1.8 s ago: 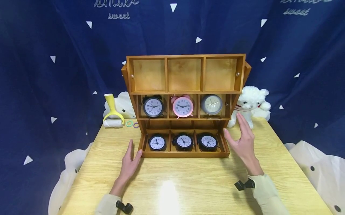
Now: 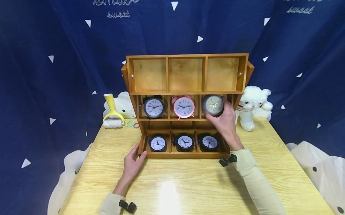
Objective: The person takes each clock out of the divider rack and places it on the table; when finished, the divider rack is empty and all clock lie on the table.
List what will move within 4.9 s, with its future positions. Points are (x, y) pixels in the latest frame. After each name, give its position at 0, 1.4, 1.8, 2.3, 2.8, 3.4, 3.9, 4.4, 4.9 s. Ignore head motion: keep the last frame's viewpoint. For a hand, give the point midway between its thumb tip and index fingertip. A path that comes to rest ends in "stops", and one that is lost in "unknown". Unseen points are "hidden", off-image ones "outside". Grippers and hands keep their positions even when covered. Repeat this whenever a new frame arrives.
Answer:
round grey alarm clock: (213, 105) (218, 108) (223, 110) (232, 115) (243, 120) (255, 125) (262, 130) (267, 133) (270, 134)
right hand: (215, 105) (220, 108) (226, 110) (235, 115) (245, 120) (257, 126) (264, 130) (270, 132) (274, 132)

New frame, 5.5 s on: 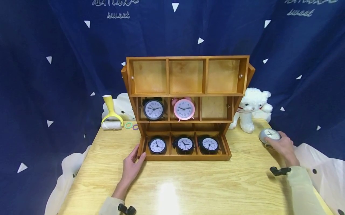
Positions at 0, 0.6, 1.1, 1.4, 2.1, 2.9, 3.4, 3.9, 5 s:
right hand: (273, 135) (275, 131) (262, 130) (248, 128) (230, 122) (206, 119) (198, 118) (189, 113) (183, 110)

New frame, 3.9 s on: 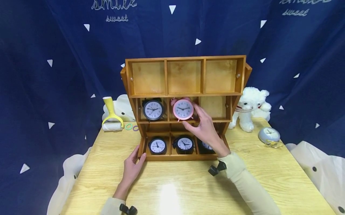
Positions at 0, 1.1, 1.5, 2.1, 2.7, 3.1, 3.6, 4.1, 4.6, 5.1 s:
pink twin-bell alarm clock: (183, 109) (182, 109) (182, 110) (185, 109) (190, 114) (197, 116) (209, 119) (222, 125) (235, 130) (248, 132)
right hand: (188, 113) (183, 110) (182, 110) (186, 112) (192, 115) (199, 118) (211, 121) (226, 126) (239, 131) (251, 134)

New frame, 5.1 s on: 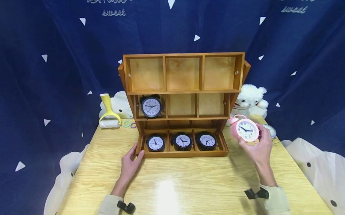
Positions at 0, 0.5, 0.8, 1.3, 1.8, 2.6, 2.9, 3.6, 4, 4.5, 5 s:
pink twin-bell alarm clock: (246, 130) (248, 131) (249, 133) (248, 136) stops
right hand: (248, 131) (251, 132) (251, 135) (250, 138) (249, 138) (251, 135) (252, 131) (246, 122) (227, 121) (203, 118) (184, 116)

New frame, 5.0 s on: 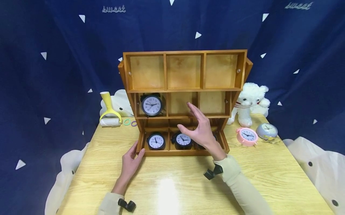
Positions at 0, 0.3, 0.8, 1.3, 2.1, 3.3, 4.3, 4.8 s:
black twin-bell alarm clock: (151, 105) (151, 105) (151, 105) (151, 105) (151, 105) (173, 117) (208, 121) (229, 127)
right hand: (185, 115) (175, 114) (162, 111) (157, 107) (153, 106) (175, 118) (211, 122) (233, 129)

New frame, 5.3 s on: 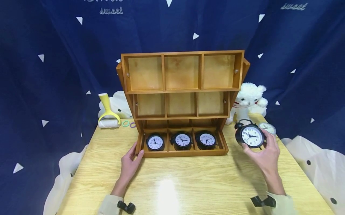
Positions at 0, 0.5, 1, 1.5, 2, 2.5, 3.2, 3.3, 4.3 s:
black twin-bell alarm clock: (250, 136) (273, 145) (279, 151) (277, 155) stops
right hand: (254, 138) (276, 146) (283, 152) (282, 157) (282, 157) (266, 144) (232, 142) (228, 142) (223, 143)

